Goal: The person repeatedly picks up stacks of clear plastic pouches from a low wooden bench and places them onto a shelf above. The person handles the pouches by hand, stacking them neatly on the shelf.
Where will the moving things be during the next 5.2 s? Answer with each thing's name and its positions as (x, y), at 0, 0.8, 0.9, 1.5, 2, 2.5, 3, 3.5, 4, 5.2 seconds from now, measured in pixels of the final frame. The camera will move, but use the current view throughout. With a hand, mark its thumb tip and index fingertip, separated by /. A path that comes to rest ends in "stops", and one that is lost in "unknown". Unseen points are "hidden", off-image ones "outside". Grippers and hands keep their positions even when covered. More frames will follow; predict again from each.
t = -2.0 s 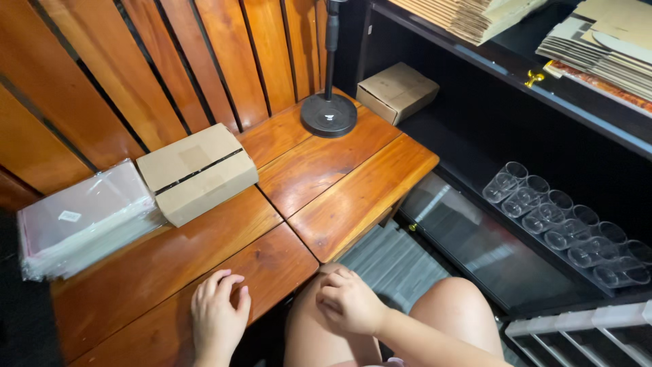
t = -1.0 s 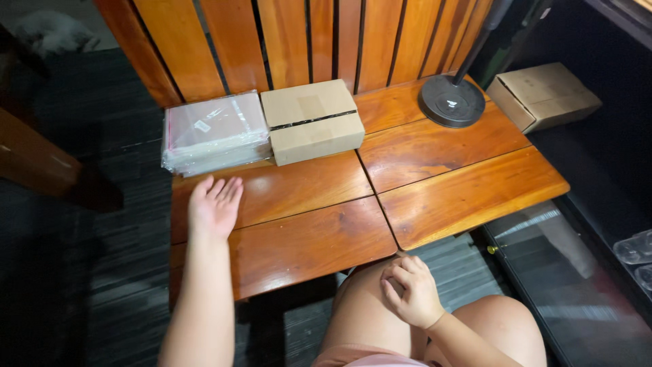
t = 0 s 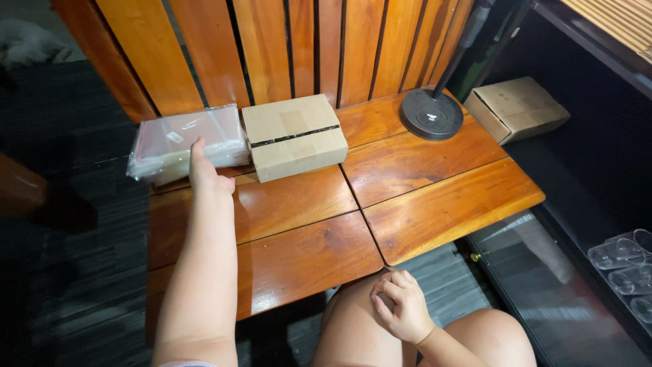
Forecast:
thick stack of clear plastic pouches: (189, 146) (181, 151) (177, 160) (290, 283) (402, 306) (456, 275) (483, 205) (473, 192) stops
clear pouch pack with white label: (188, 134) (179, 142) (176, 153) (288, 284) (405, 305) (460, 270) (486, 198) (477, 184) (471, 185) (478, 190)
left hand: (202, 137)/(202, 161) (184, 149)/(186, 148) (182, 161)/(183, 157) (274, 287)/(293, 287) (391, 304)/(397, 290) (467, 260)/(450, 258) (465, 198)/(418, 193) (460, 198)/(414, 182) (449, 203)/(406, 182) (442, 220)/(445, 202)
right hand: (373, 294)/(374, 295) (371, 294)/(377, 291) (375, 285)/(377, 287) (373, 259)/(353, 249) (438, 314)/(412, 285) (468, 273)/(447, 270) (486, 203)/(476, 201) (483, 179)/(481, 205) (490, 234)/(490, 230) (516, 342)/(526, 335)

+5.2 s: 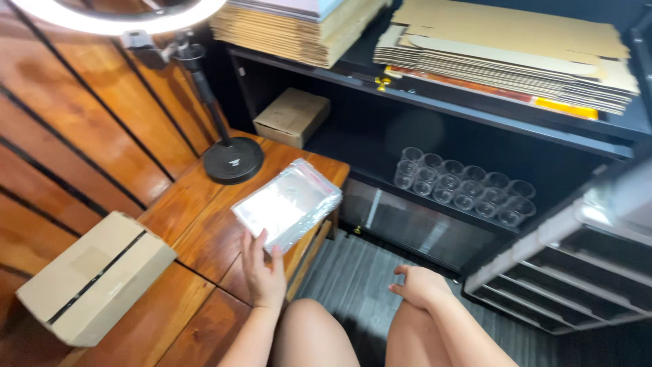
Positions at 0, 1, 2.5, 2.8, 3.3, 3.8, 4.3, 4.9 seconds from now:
clear pouch pack with white label: (286, 202) (286, 202) (286, 202) (286, 204) (285, 205) (289, 207) (320, 188) (469, 38)
left hand: (274, 247)/(266, 232) (279, 244)/(269, 228) (278, 250)/(270, 236) (278, 251)/(269, 237) (277, 251)/(268, 236) (277, 256)/(270, 241) (299, 228)/(287, 209) (416, 74)/(408, 41)
right hand: (390, 287)/(396, 273) (397, 285)/(401, 273) (334, 210)/(326, 195) (332, 209)/(324, 198) (332, 207)/(324, 199) (334, 210)/(330, 204) (374, 184)/(370, 178) (547, 60)/(547, 48)

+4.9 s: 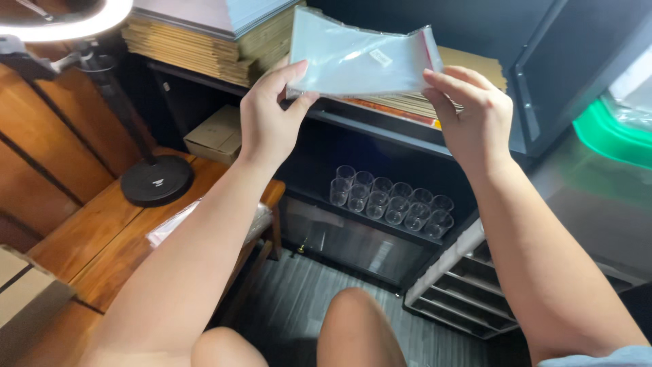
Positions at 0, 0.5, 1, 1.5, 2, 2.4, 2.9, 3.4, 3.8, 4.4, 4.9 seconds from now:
clear pouch pack with white label: (362, 63) (402, 51) (400, 65) (403, 73) stops
left hand: (315, 94)/(304, 63) (352, 67)/(354, 40) (356, 71)/(357, 49) (345, 86)/(352, 64) (349, 98)/(356, 62) (349, 102)/(354, 70) (337, 131)/(329, 80) (273, 253)/(264, 227) (273, 274)/(278, 259) (283, 283)/(288, 278) (286, 285)/(289, 280)
right hand: (429, 87)/(427, 76) (451, 71)/(454, 64) (442, 83)/(448, 78) (443, 99)/(442, 92) (443, 104)/(442, 95) (443, 105)/(443, 94) (419, 117)/(423, 102) (311, 236)/(308, 234) (296, 270)/(289, 262) (289, 280)/(290, 278) (289, 279)/(287, 279)

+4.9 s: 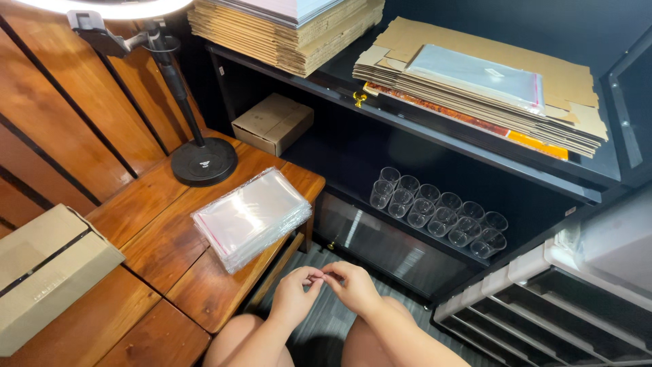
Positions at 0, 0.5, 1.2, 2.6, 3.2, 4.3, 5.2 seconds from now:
clear pouch pack with pink strip: (251, 212) (251, 212) (251, 212) (249, 215) (267, 226) (433, 77) (490, 57)
left hand: (319, 282)/(322, 277) (320, 280)/(323, 278) (287, 261)/(292, 258) (242, 262)/(229, 241) (249, 266)/(243, 252) (368, 107)/(372, 90) (427, 61)/(442, 49)
right hand: (323, 277)/(320, 276) (323, 277)/(320, 277) (324, 252)/(323, 251) (297, 220)/(291, 202) (314, 230)/(311, 217) (492, 104)/(506, 89) (525, 83)/(537, 74)

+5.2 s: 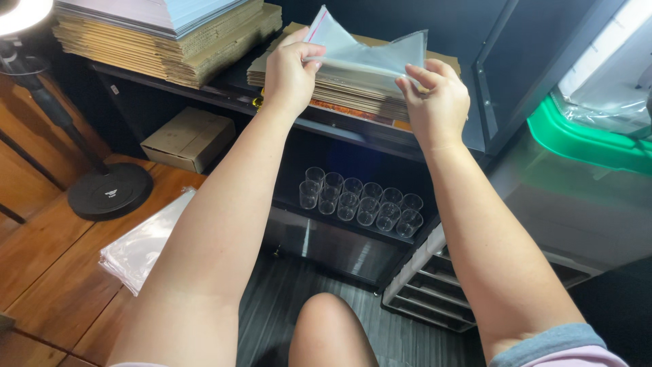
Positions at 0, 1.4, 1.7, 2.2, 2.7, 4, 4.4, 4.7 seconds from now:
clear pouch pack with pink strip: (365, 57) (366, 70) (361, 76) stops
left hand: (313, 64)/(325, 52) (297, 97)/(317, 66) (290, 104)/(296, 59) (243, 226)/(247, 217) (239, 299)/(242, 294) (246, 307)/(244, 304) stops
right hand: (399, 78)/(408, 69) (403, 98)/(402, 88) (401, 98)/(409, 79) (296, 197)/(294, 193) (254, 288)/(250, 285) (248, 300)/(242, 299) stops

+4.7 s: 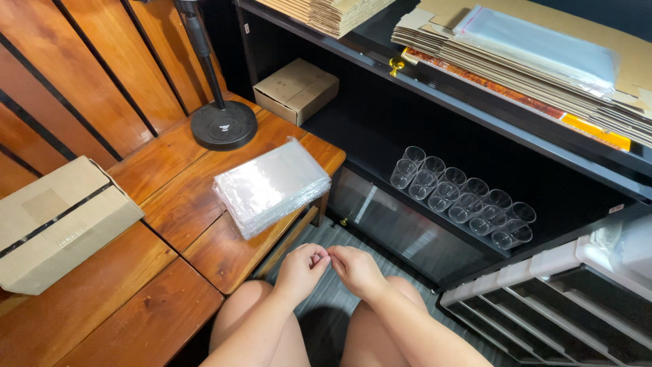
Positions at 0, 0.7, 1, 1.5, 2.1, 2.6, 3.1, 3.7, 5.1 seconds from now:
thin clear pouch pack: (271, 181) (271, 181) (271, 181) (271, 181) (271, 181) (271, 181) (271, 181) (271, 181) (280, 194)
left hand: (326, 259)/(326, 262) (326, 261)/(326, 262) (327, 261)/(327, 261) (327, 262)/(328, 260) (327, 262)/(329, 262) (326, 267)/(327, 261) (326, 267)/(328, 262) (257, 220)/(241, 202) (259, 233)/(252, 213)
right hand: (332, 260)/(326, 257) (334, 259)/(327, 258) (333, 258)/(328, 259) (334, 260)/(329, 258) (337, 260)/(329, 257) (334, 259)/(326, 257) (334, 257)/(325, 252) (327, 192)/(323, 179) (330, 204)/(323, 190)

